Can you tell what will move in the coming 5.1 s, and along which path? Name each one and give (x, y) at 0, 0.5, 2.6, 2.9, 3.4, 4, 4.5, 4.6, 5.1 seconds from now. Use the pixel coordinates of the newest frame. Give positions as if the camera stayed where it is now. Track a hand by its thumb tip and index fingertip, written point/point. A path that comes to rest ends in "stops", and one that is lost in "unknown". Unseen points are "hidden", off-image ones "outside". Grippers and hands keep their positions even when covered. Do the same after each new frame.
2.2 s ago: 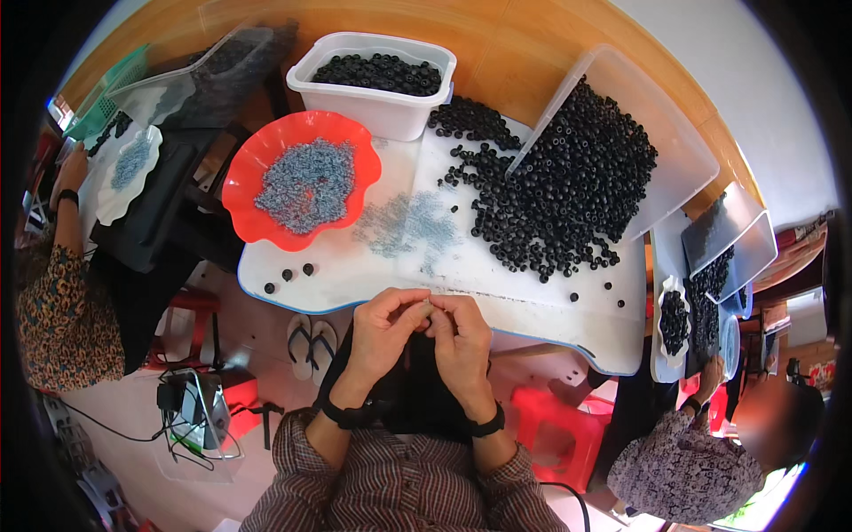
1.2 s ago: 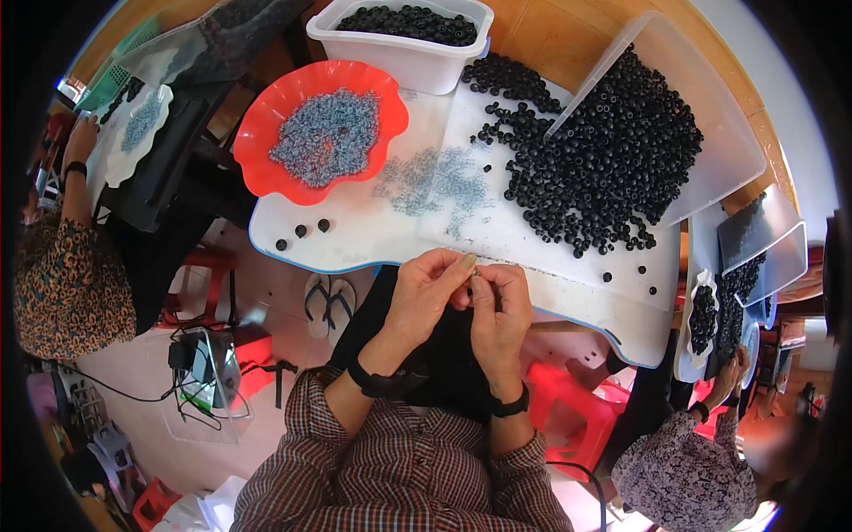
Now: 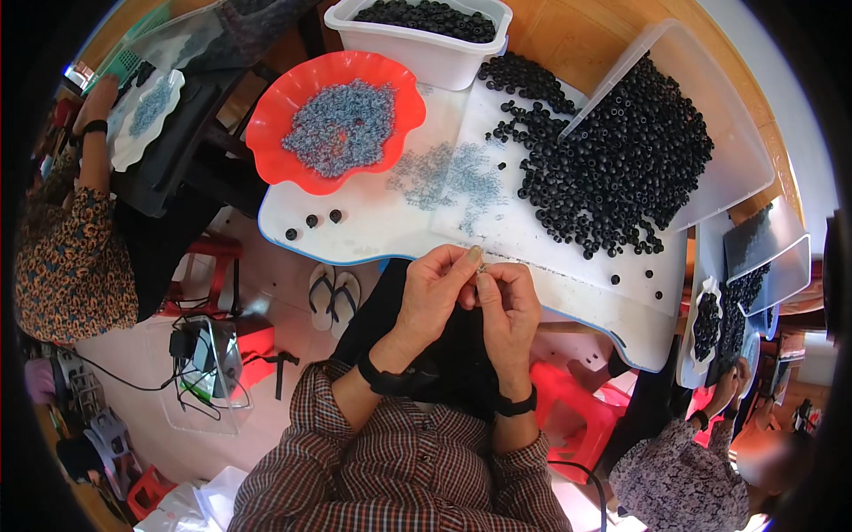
black plastic cap: hidden hidden (480, 271) (481, 275) (480, 275) (480, 270) (492, 292) (501, 297) hidden
left hand: (474, 254)/(480, 267) (479, 266)/(488, 263) (473, 265)/(479, 258) (477, 267)/(481, 263) (478, 263)/(479, 264) (479, 267)/(480, 260) (493, 277)/(496, 268) (502, 280)/(505, 273) (534, 232)/(538, 224)
right hand: (483, 278)/(485, 279) (495, 276)/(493, 278) (497, 272)/(496, 275) (493, 275)/(485, 282) (486, 279)/(485, 279) (519, 252)/(521, 243) (500, 296)/(507, 284) (507, 298)/(514, 287) (546, 297)/(549, 293)

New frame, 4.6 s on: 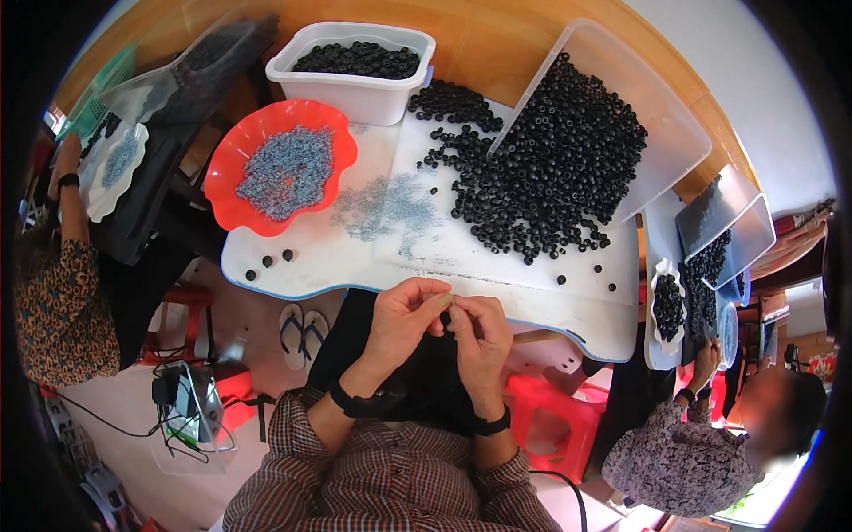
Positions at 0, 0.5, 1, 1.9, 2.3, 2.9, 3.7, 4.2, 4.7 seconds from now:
black plastic cap: hidden hidden hidden (470, 283) (454, 289) (444, 305) (449, 306) (448, 307) (446, 298)
left hand: (445, 296)/(448, 289) (471, 247)/(475, 239) (469, 235)/(470, 228) (457, 280)/(470, 269) (439, 285)/(456, 276) (434, 302)/(445, 295) (437, 301)/(453, 295) (436, 303)/(451, 295) (433, 293)/(450, 288)
right hand: (454, 312)/(458, 301) (494, 306)/(496, 303) (491, 306)/(492, 303) (495, 304)/(495, 300) (471, 302)/(472, 295) (451, 310)/(456, 306) (499, 256)/(501, 251) (496, 254)/(502, 253) (498, 276)/(501, 267)

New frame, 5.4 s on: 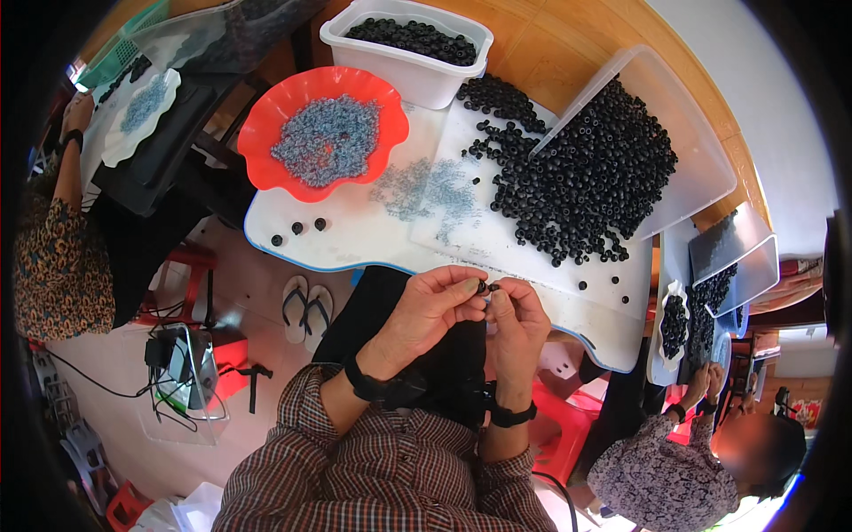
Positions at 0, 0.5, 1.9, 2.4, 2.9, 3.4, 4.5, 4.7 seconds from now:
black plastic cap: (481, 286) (482, 288) (478, 289) (480, 290) (482, 293) (484, 306) stops
left hand: (468, 281)/(483, 275) (470, 284)/(484, 276) (465, 284)/(481, 278) (466, 284)/(481, 279) (468, 289)/(484, 279) (472, 299)/(483, 293) (463, 298)/(486, 295) (463, 290)/(485, 289)
right hand: (498, 293)/(498, 287) (494, 293)/(495, 290) (494, 297)/(496, 287) (489, 297)/(493, 289) (491, 302)/(498, 297) (489, 311)/(496, 304) (500, 323)/(502, 307) (498, 319)/(501, 303)

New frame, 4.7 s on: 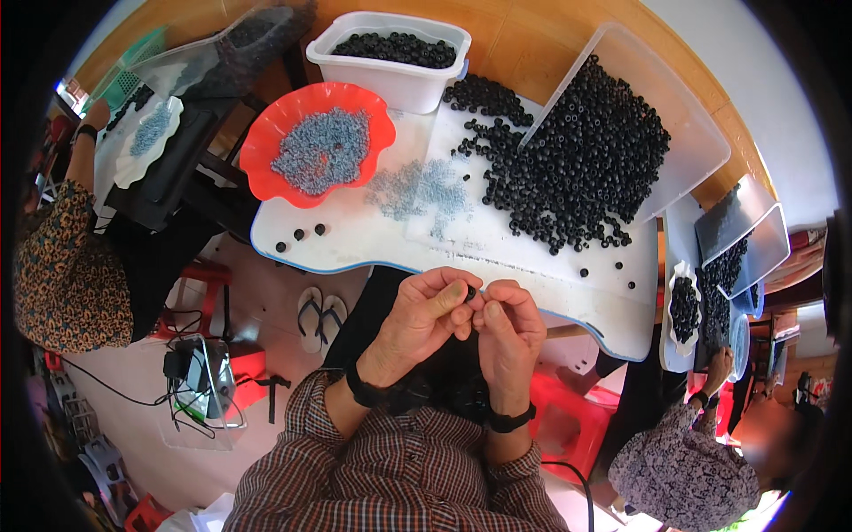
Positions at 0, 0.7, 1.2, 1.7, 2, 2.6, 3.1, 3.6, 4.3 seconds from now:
black plastic cap: (583, 273) (583, 273) (583, 273) (583, 273) (582, 274) (476, 280) (449, 263) (454, 267) (457, 285)
left hand: (453, 281)/(476, 278) (412, 35)/(428, 49) (438, 192)/(441, 194) (484, 269)/(481, 264) (488, 289)/(486, 284) (466, 282)/(475, 268) (437, 265)/(452, 250) (448, 274)/(456, 251) (452, 282)/(463, 276)
right hand: (491, 307)/(492, 291) (489, 303)/(487, 296) (505, 293)/(505, 288) (578, 282)/(589, 273) (578, 278)/(585, 272) (481, 283)/(476, 286) (485, 256)/(490, 247) (489, 257)/(494, 251) (462, 292)/(471, 286)

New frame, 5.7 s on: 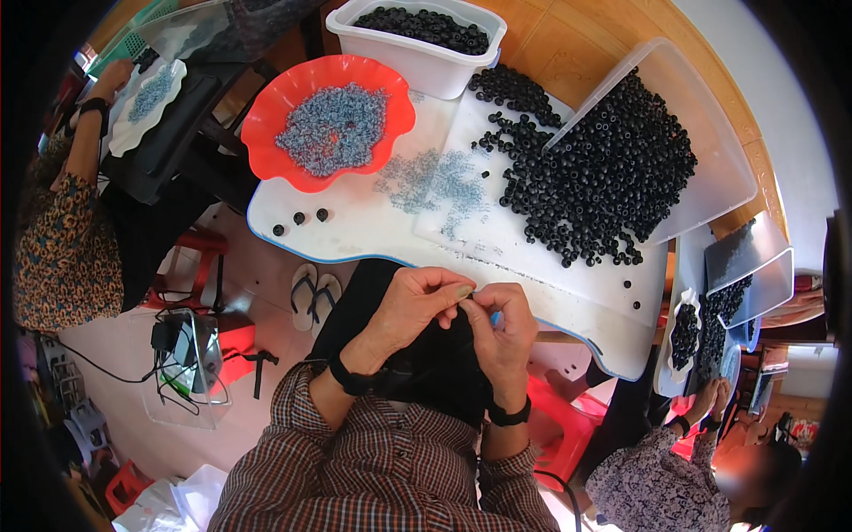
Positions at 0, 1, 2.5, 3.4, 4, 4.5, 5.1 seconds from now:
black plastic cap: (469, 295) (459, 284) (459, 280) (457, 284) (459, 284) (460, 285) (465, 280)
left hand: (463, 288)/(471, 286) (453, 279)/(465, 273) stops
right hand: (469, 301)/(484, 300) (506, 284)/(518, 284) (471, 287)/(479, 284) (526, 286)/(528, 284) (507, 275)/(509, 275) (504, 279)/(508, 266) (492, 290)/(493, 278)

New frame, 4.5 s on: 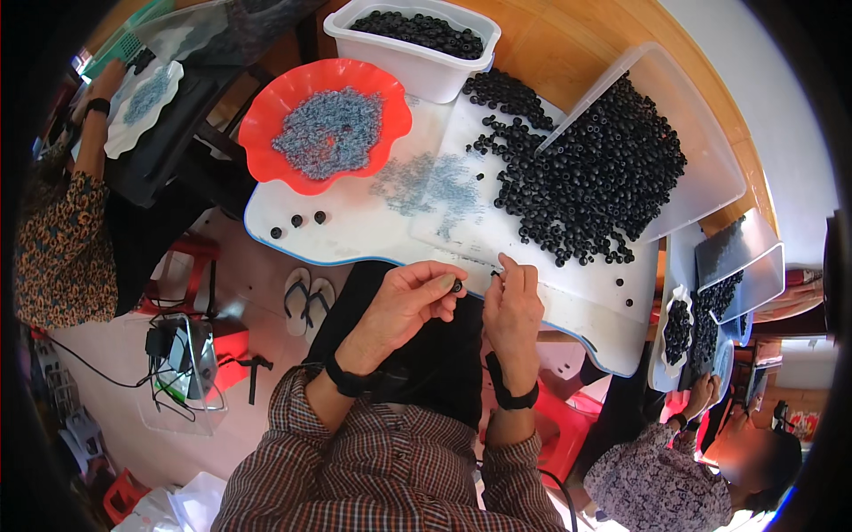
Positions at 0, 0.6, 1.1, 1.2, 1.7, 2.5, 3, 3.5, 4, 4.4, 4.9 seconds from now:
black plastic cap: (457, 285) (461, 280) (462, 281) (461, 282) (462, 285) (461, 293) (452, 295) (441, 296) (436, 256) hidden hidden
small black plastic insert: (495, 274) (489, 280) (472, 282) (470, 283) (468, 284) (466, 296) hidden hidden hidden hidden hidden
left hand: (447, 277)/(464, 274) (447, 271)/(464, 268) (447, 272)/(464, 268) (447, 272)/(463, 268) (450, 280)/(464, 272) (450, 288)/(462, 274) (454, 297)/(461, 282) (424, 288)/(450, 280) (421, 241)/(446, 243) (439, 24)/(460, 41) (441, 206)/(447, 206)
right hand: (499, 279)/(502, 266) (488, 289)/(489, 277) (471, 292)/(477, 282) (469, 293)/(475, 282) (469, 292)/(476, 284) (470, 300)/(478, 291) (461, 309)/(468, 299) (479, 311)/(480, 299) (473, 307)/(471, 297) (475, 301)/(475, 293) (484, 259)/(489, 247)

